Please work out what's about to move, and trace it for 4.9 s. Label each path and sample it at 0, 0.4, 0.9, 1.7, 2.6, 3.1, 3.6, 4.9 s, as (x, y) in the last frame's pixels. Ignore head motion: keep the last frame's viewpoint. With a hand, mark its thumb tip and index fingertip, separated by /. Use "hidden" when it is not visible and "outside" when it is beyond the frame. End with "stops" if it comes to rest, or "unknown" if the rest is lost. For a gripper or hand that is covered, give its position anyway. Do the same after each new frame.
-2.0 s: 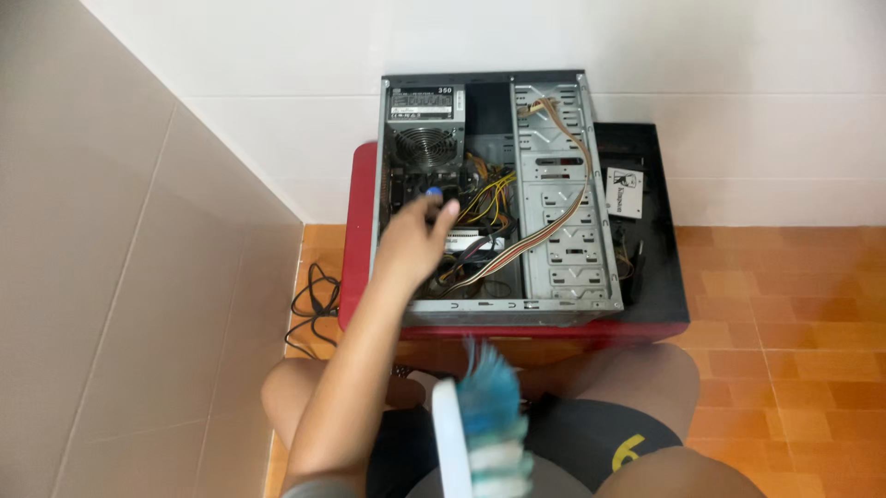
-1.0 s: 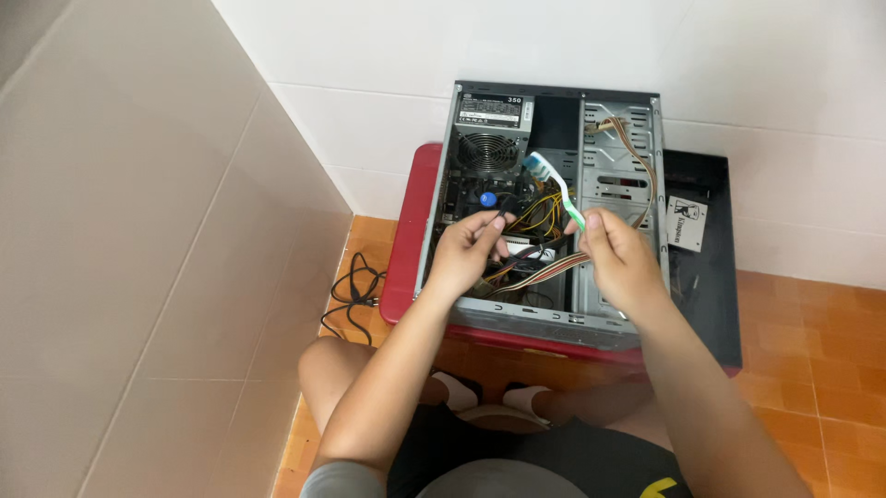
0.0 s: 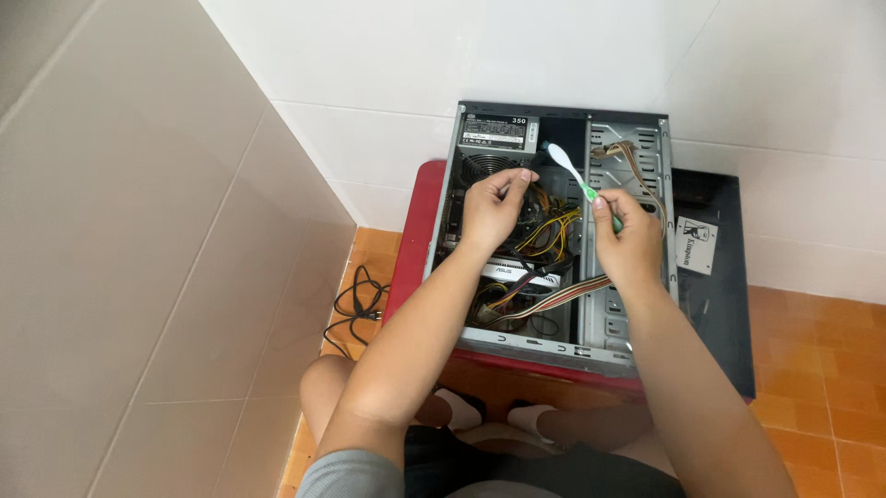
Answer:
green and white toothbrush: (591, 194) (593, 202) (606, 201) (602, 199) (634, 231) (626, 234) (618, 237) (618, 237)
black SATA data cable: (518, 205) (520, 205) (515, 209) (524, 225) (520, 281) (477, 287) (499, 257) (503, 177)
multicolored power cable with wide white 24-pin connector: (509, 296) (509, 296) (509, 296) (509, 296) (509, 296) (509, 296) (529, 290) (521, 224)
left hand: (524, 174)/(535, 174) (526, 180)/(538, 179) (523, 179)/(536, 180) (531, 207)/(545, 195) (513, 287)/(521, 278) (474, 259)/(479, 250) (484, 197)/(492, 189) (509, 175)/(515, 165)
right hand: (600, 201)/(590, 205) (603, 200)/(587, 209) (612, 196)/(605, 205) (610, 203)/(618, 206) (636, 243)/(634, 224) (585, 244)/(573, 233) (530, 288)/(537, 279) (551, 235)/(549, 225)

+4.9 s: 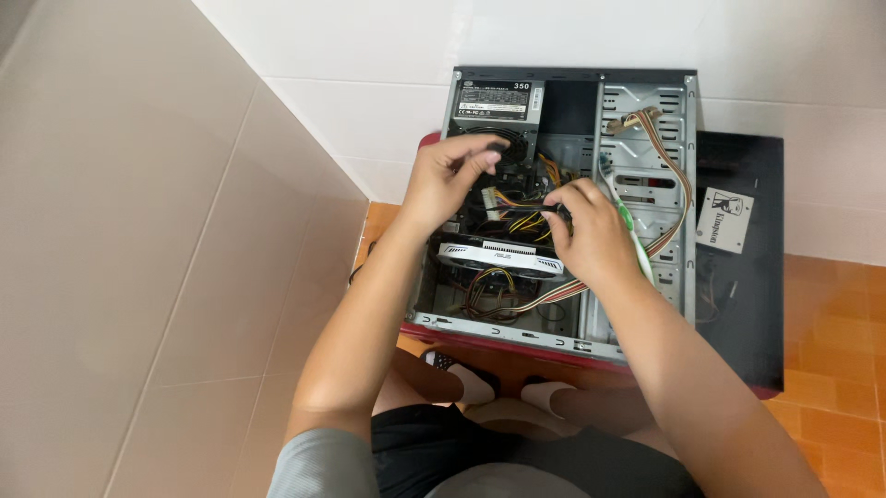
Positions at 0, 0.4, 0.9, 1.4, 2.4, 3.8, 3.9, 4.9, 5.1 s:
black SATA data cable: (493, 155) (455, 177) (458, 210) (512, 274) (538, 265) (535, 271) (536, 270) hidden hidden
multicolored power cable with wide white 24-pin connector: (518, 205) (518, 207) (508, 231) (499, 229) (541, 151) (588, 127) (589, 127) (621, 121) (627, 117)
yellow and black power cable with small white connector: (526, 224) (526, 224) (526, 224) (526, 224) (526, 224) (526, 224) (526, 224) (561, 190) (560, 183)
left hand: (500, 152)/(506, 141) (455, 164)/(466, 156) (462, 198)/(470, 189) (484, 266)/(491, 258) (505, 288)/(505, 279) (503, 289)/(501, 280) (505, 290)/(501, 280) (548, 233)/(543, 240) (545, 217)/(541, 222)
right hand: (551, 216)/(549, 205) (545, 218)/(546, 205) (530, 217)/(525, 215) (514, 222)/(514, 216) (555, 152)/(559, 146) (602, 138)/(591, 134) (603, 138)/(593, 134) (637, 137)/(623, 126) (646, 132)/(631, 121)

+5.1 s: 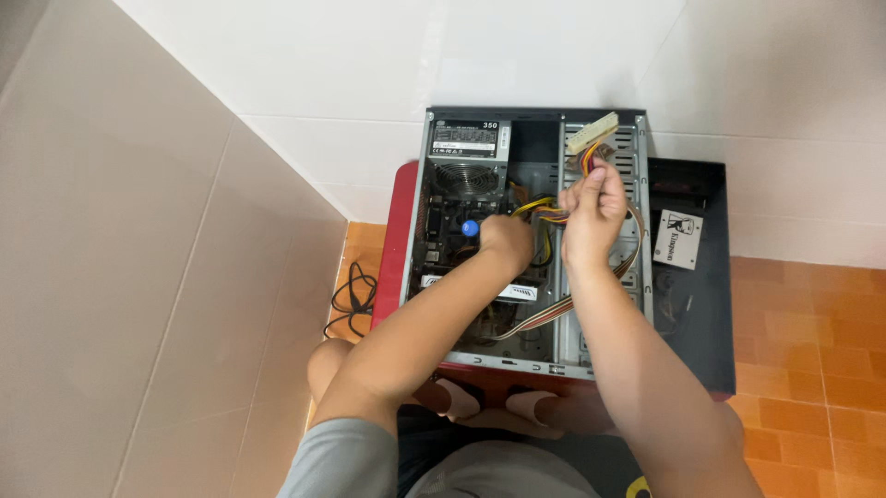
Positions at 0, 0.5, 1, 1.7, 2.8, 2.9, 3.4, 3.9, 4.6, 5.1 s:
multicolored power cable with wide white 24-pin connector: (587, 159) (583, 159) (584, 156) (567, 158) (563, 160) (565, 160) (563, 160) (561, 161) stops
yellow and black power cable with small white connector: (532, 206) (532, 200) (503, 211) (469, 232) (458, 220) stops
left hand: (519, 240)/(515, 244) (512, 233)/(511, 235) (492, 219)/(492, 205) (471, 236)/(470, 226) (522, 248)/(518, 253) (516, 248)/(514, 247) (519, 245)/(515, 249) (514, 240)/(510, 244) (456, 310)/(440, 306) (473, 335)/(450, 324)
right hand: (604, 171)/(590, 161) (601, 169)/(589, 159) (601, 170)/(588, 158) (585, 169)/(572, 160) (579, 171)/(566, 161) (582, 171)/(570, 161) (580, 171)/(569, 161) (577, 171)/(566, 162) stops

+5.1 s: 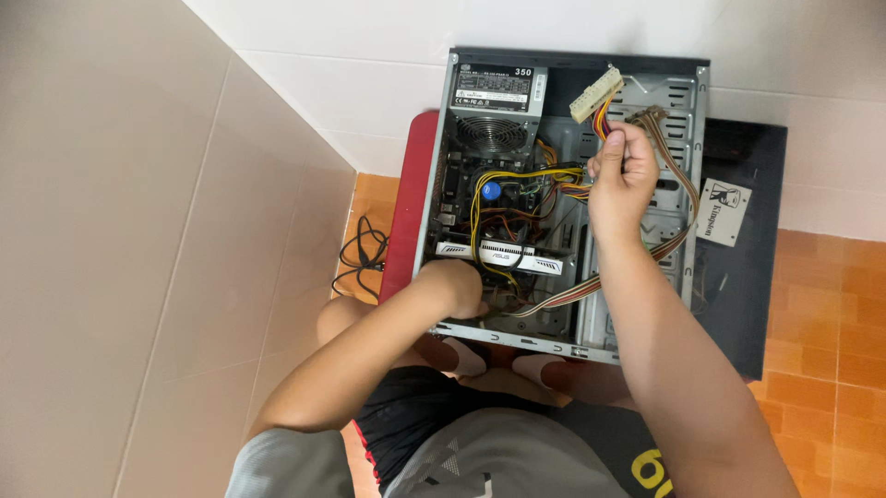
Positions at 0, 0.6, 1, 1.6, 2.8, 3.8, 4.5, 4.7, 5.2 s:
multicolored power cable with wide white 24-pin connector: (601, 122) (597, 124) (598, 122) (595, 122) (548, 155) (497, 221) stops
yellow and black power cable with small white connector: (480, 185) (486, 175) (488, 193) (487, 199) (497, 238) (484, 243) (493, 258) stops
red, yellow and black cable with white Molex connectors: (505, 216) (503, 268) (502, 277) (499, 293) (456, 240) (440, 212) hidden hidden hidden
left hand: (491, 309)/(465, 294) (511, 248)/(498, 247) (515, 290)/(498, 278) (484, 301)/(489, 282) (429, 233)/(438, 234) (475, 141)/(480, 123) (505, 148)/(501, 154) (506, 147)/(503, 152) (514, 152)/(511, 162)
right hand: (621, 133)/(607, 125) (618, 135)/(605, 127) (619, 135)/(605, 127) (616, 134)/(604, 125) (576, 159)/(564, 154) (513, 233)/(511, 220) (510, 241)/(506, 226) stops

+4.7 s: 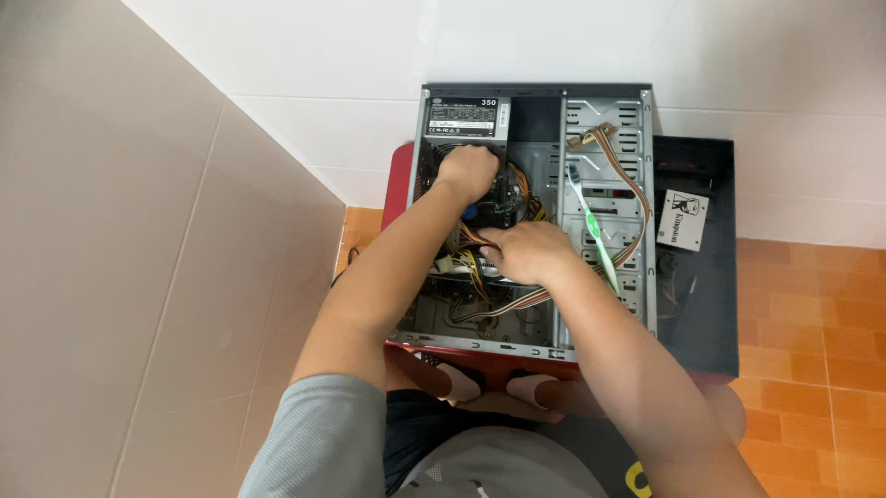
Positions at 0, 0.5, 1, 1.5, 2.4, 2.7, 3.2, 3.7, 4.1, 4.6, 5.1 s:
right hand: (486, 249)/(483, 238) (486, 249)/(483, 239) (486, 250)/(483, 238) (487, 251)/(485, 238) (487, 250)/(485, 237) (487, 250)/(486, 237) (486, 254)/(485, 241) (486, 251)/(483, 239) (486, 249)/(484, 237) (487, 247)/(485, 237) (497, 234)/(491, 228)

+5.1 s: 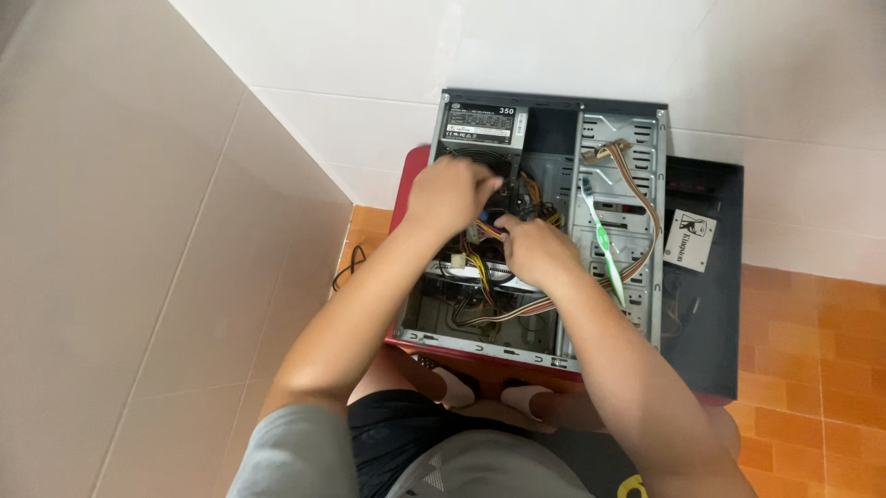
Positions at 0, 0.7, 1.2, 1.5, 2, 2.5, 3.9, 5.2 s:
multicolored power cable with wide white 24-pin connector: (489, 230) (496, 241) (499, 244) hidden hidden hidden hidden hidden
yellow and black power cable with small white connector: (479, 264) (472, 261) (473, 247) (473, 232) (467, 222) (464, 230) stops
red, yellow and black cable with white Molex connectors: hidden (470, 221) (470, 221) (486, 258) (481, 261) (489, 238) (491, 225) (485, 240)
left hand: (493, 186)/(490, 189) (465, 280)/(470, 270) (483, 272)/(491, 265) (485, 262)/(489, 253) (475, 260)/(479, 251) (490, 304)/(478, 297) (494, 342)/(476, 336) (505, 340)/(507, 339)
right hand: (506, 238)/(500, 233) (515, 241)/(504, 242) (515, 248)/(512, 248) (511, 250)/(498, 246) (489, 275)/(482, 263) (491, 250)/(485, 250) (492, 235)/(487, 231) (489, 255)/(487, 248)

